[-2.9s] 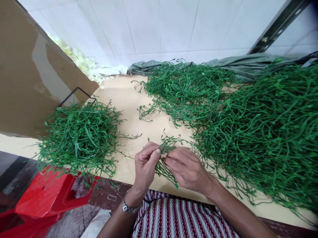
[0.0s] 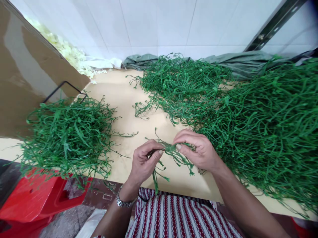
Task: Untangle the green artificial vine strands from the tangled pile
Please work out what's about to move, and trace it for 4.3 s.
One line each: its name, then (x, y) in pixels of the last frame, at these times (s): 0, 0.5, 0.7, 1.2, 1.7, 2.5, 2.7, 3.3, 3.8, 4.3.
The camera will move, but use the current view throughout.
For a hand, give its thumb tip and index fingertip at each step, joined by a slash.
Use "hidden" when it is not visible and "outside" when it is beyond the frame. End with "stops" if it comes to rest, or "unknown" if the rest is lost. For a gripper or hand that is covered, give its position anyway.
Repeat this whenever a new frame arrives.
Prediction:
tangled green vine sprig: (168, 152) (168, 155) (170, 155) (168, 157) (165, 156) (161, 155) (164, 153) (163, 155) (162, 150) (162, 151)
left hand: (164, 151)/(166, 153) (163, 150)/(164, 146) (165, 152)/(169, 152) (167, 154)/(167, 160) (162, 151)/(165, 155) (152, 146)/(154, 147) (154, 147)/(155, 150) (159, 147)/(158, 155) (159, 149)/(159, 155) (158, 148)/(160, 150)
right hand: (178, 146)/(174, 148) (172, 145)/(168, 145) (173, 146)/(169, 139) (169, 150)/(164, 145) (172, 148)/(163, 143) (170, 147)/(163, 144) (175, 141)/(169, 134) (164, 150)/(162, 148) (167, 147)/(163, 149) (163, 149)/(163, 150)

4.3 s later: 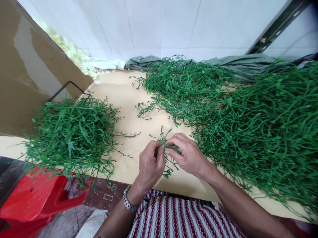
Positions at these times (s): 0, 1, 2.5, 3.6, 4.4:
left hand: (161, 148)/(163, 150) (163, 156)/(168, 163) (164, 145)/(164, 148) (165, 145)/(164, 149) (165, 148)/(166, 152)
right hand: (167, 149)/(167, 150) (182, 161)/(185, 172) (172, 147)/(170, 146) (192, 147)/(180, 148) (183, 157)/(167, 147)

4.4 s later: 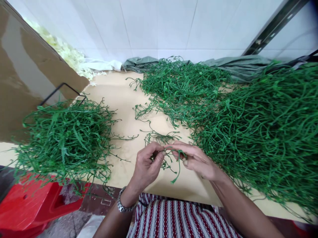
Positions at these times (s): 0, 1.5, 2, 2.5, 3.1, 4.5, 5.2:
tangled green vine sprig: (164, 152) (166, 152) (171, 146) (169, 149) (170, 153) (173, 163) (171, 151)
small bundle of green vine strands: (181, 157) (190, 150) (186, 145) (181, 147) hidden (186, 162) (195, 145)
left hand: (164, 152)/(164, 156) (169, 146)/(167, 147) (169, 145)/(171, 141) (170, 148)/(171, 151) (171, 150)/(166, 158) (176, 164)/(173, 172) (170, 146)/(167, 147)
right hand: (181, 161)/(165, 151) (182, 150)/(178, 150) (176, 145)/(175, 146) (174, 149)/(171, 146) (185, 145)/(180, 149) (176, 166)/(184, 171) (182, 145)/(180, 147)

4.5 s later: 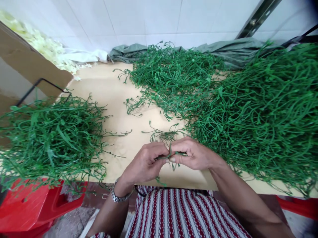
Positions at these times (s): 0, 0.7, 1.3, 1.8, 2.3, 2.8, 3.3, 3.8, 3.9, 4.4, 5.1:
tangled green vine sprig: (166, 156) (163, 144) (157, 147) (167, 141) (170, 140) (169, 144) (168, 155) (168, 173) (168, 174) (164, 155) (165, 153)
small bundle of green vine strands: (180, 154) (187, 136) (178, 141) (188, 135) (186, 139) (183, 142) (182, 155) (180, 169) (181, 170) (174, 146) (175, 158)
left hand: (169, 157)/(166, 166) (162, 140)/(159, 141) (146, 131)/(144, 137) (169, 128)/(165, 131) (170, 133)/(172, 134) (171, 143)/(169, 144) (176, 160)/(169, 170) (174, 179)/(156, 188) (171, 182)/(158, 193) (164, 154)/(166, 160) (160, 159)/(158, 169)
right hand: (170, 159)/(178, 163) (174, 138)/(173, 140) (167, 143)/(168, 148) (175, 137)/(172, 139) (174, 141)/(175, 145) (171, 144)/(173, 143) (173, 157)/(176, 160) (175, 176)/(178, 180) (175, 180)/(180, 184) (167, 146)/(170, 153) (177, 158)/(176, 163)

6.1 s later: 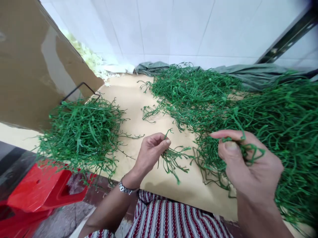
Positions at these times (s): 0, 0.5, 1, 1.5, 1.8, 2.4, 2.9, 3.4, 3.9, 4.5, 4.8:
tangled green vine sprig: (171, 157) (179, 157) (177, 157) (179, 158) (178, 161) (178, 178) (173, 156) (169, 153) (171, 155) (171, 154) (155, 141)
small bundle of green vine strands: (241, 145) (193, 151) (187, 152) (188, 155) (186, 162) (189, 188) (209, 158) (191, 147) (184, 149) (181, 151) (183, 171)
left hand: (173, 141)/(168, 147) (181, 142)/(181, 146) (180, 145)/(179, 143) (181, 153)/(180, 150) (182, 164)/(174, 164) (177, 185)/(170, 185) (173, 152)/(167, 156) (171, 139)/(167, 142) (174, 140)/(170, 143) (172, 137)/(168, 142) (152, 121)/(146, 127)
right hand: (219, 147)/(210, 138) (183, 151)/(179, 149) (177, 152)/(177, 152) (179, 155)/(187, 162) (188, 161)/(185, 165) (199, 188)/(200, 196) (213, 157)/(208, 161) (190, 149)/(182, 145) (171, 151)/(169, 140) (171, 149)/(176, 157) (175, 163)/(179, 173)

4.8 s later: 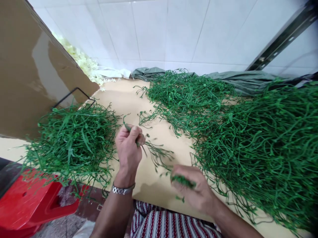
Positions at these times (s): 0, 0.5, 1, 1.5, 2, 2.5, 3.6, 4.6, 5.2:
tangled green vine sprig: (152, 149) (160, 151) (163, 155) (165, 162) (160, 158) (161, 155) (164, 151) (158, 157) (161, 162)
small bundle of green vine strands: (182, 180) (194, 153) (191, 137) (162, 144) (158, 148) (165, 144) (185, 141) (227, 144) (177, 152)
left hand: (148, 128)/(143, 134) (154, 128)/(152, 132) (147, 139)/(147, 146) (143, 154)/(146, 160) (145, 159)/(147, 167) (156, 171)/(154, 178) (148, 152)/(150, 144) (152, 151)/(153, 151) (158, 151)/(157, 149)
right hand: (173, 172)/(178, 183) (187, 154)/(185, 155) (180, 138)/(179, 138) (162, 147)/(163, 147) (161, 152)/(159, 150) (157, 146)/(159, 149) (179, 143)/(176, 143) (208, 140)/(205, 137) (163, 161)/(163, 144)

